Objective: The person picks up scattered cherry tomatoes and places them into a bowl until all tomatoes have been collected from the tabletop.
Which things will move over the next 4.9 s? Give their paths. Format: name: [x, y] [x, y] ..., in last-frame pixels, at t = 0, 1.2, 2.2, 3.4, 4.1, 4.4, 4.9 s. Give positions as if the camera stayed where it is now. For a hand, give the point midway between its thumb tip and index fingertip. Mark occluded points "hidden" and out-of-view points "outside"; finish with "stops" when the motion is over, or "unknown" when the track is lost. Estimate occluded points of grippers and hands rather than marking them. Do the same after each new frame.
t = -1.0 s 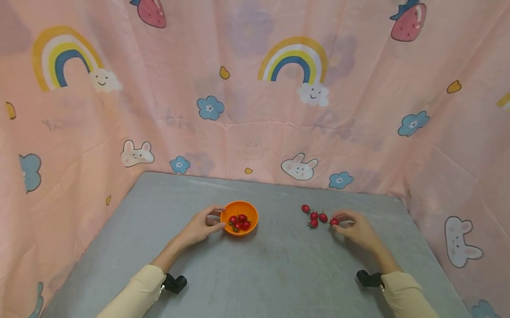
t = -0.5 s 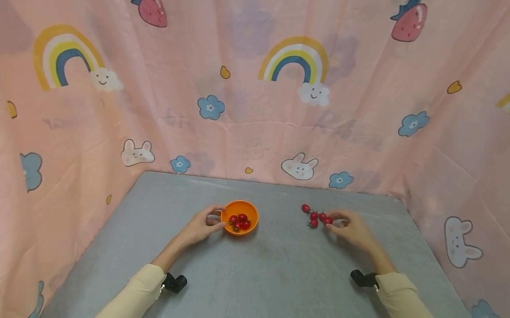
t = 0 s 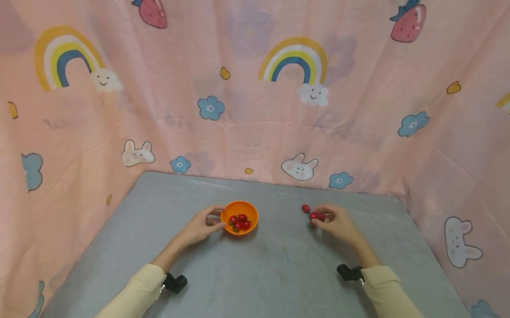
red cherry tomato: [315, 216] [277, 212] [256, 212] [249, 213] stops
right hand: [318, 216] [283, 212] [261, 213] [295, 213] [323, 214] [330, 213] [329, 215]

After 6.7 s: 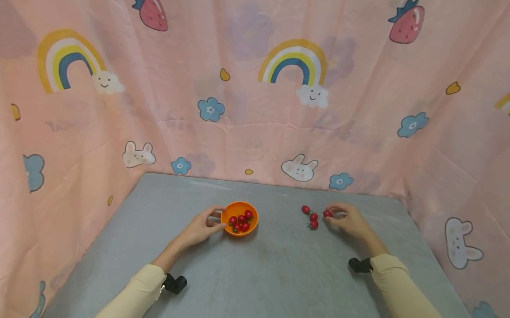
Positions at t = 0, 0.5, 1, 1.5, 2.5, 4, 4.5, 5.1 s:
red cherry tomato: [328, 214] [321, 214] [308, 211] [291, 210] [265, 212] [240, 230] stops
right hand: [331, 214] [325, 214] [313, 212] [296, 210] [271, 212] [294, 210] [317, 214] [320, 224]

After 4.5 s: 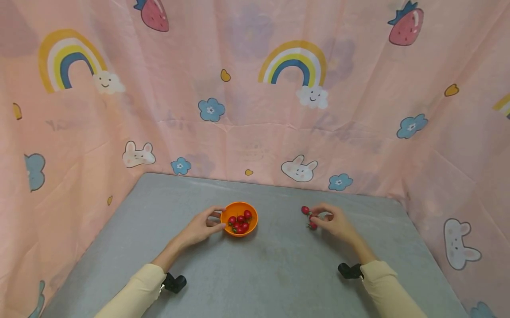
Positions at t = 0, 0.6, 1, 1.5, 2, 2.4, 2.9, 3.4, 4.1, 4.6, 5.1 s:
red cherry tomato: [313, 226] [313, 226] [313, 226] [314, 226] [318, 225] [315, 221] [305, 214] [294, 212] [275, 211] [263, 212] [257, 214]
right hand: [317, 215] [319, 225] [316, 227] [318, 227] [321, 224] [318, 222] [308, 216] [298, 214] [280, 212] [268, 213] [262, 215]

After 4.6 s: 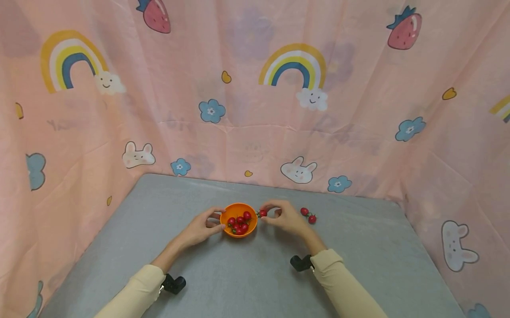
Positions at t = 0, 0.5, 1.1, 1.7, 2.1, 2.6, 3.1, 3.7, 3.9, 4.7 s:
red cherry tomato: [263, 213] [256, 215] [249, 227] stops
right hand: [268, 214] [261, 216] [279, 215] [311, 215] [319, 217] [314, 219] [315, 219] [317, 219] [319, 218] [311, 214]

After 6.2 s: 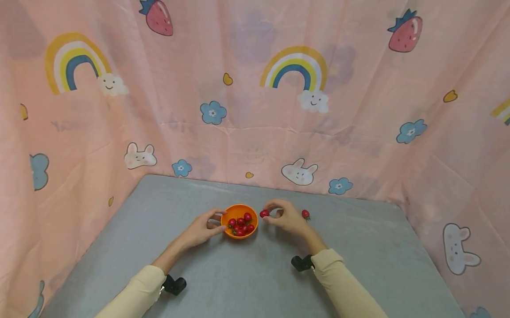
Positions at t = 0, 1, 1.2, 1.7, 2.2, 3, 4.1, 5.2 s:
red cherry tomato: [265, 214] [251, 224] stops
red cherry tomato: [306, 214] [306, 214] [306, 214] [306, 214] [306, 214] [305, 214] [296, 215] [260, 214]
right hand: [270, 214] [272, 214] [281, 214] [306, 213] [310, 213] [309, 216] [299, 215] [265, 214]

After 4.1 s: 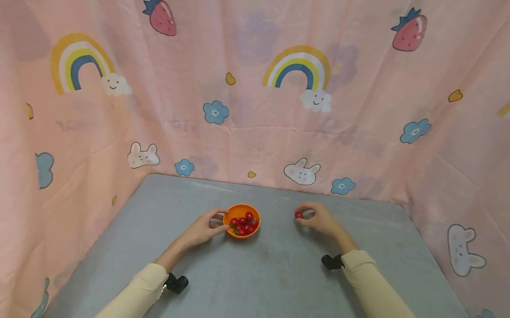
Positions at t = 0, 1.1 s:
red cherry tomato: [299, 215] [263, 213]
right hand: [301, 215] [267, 214]

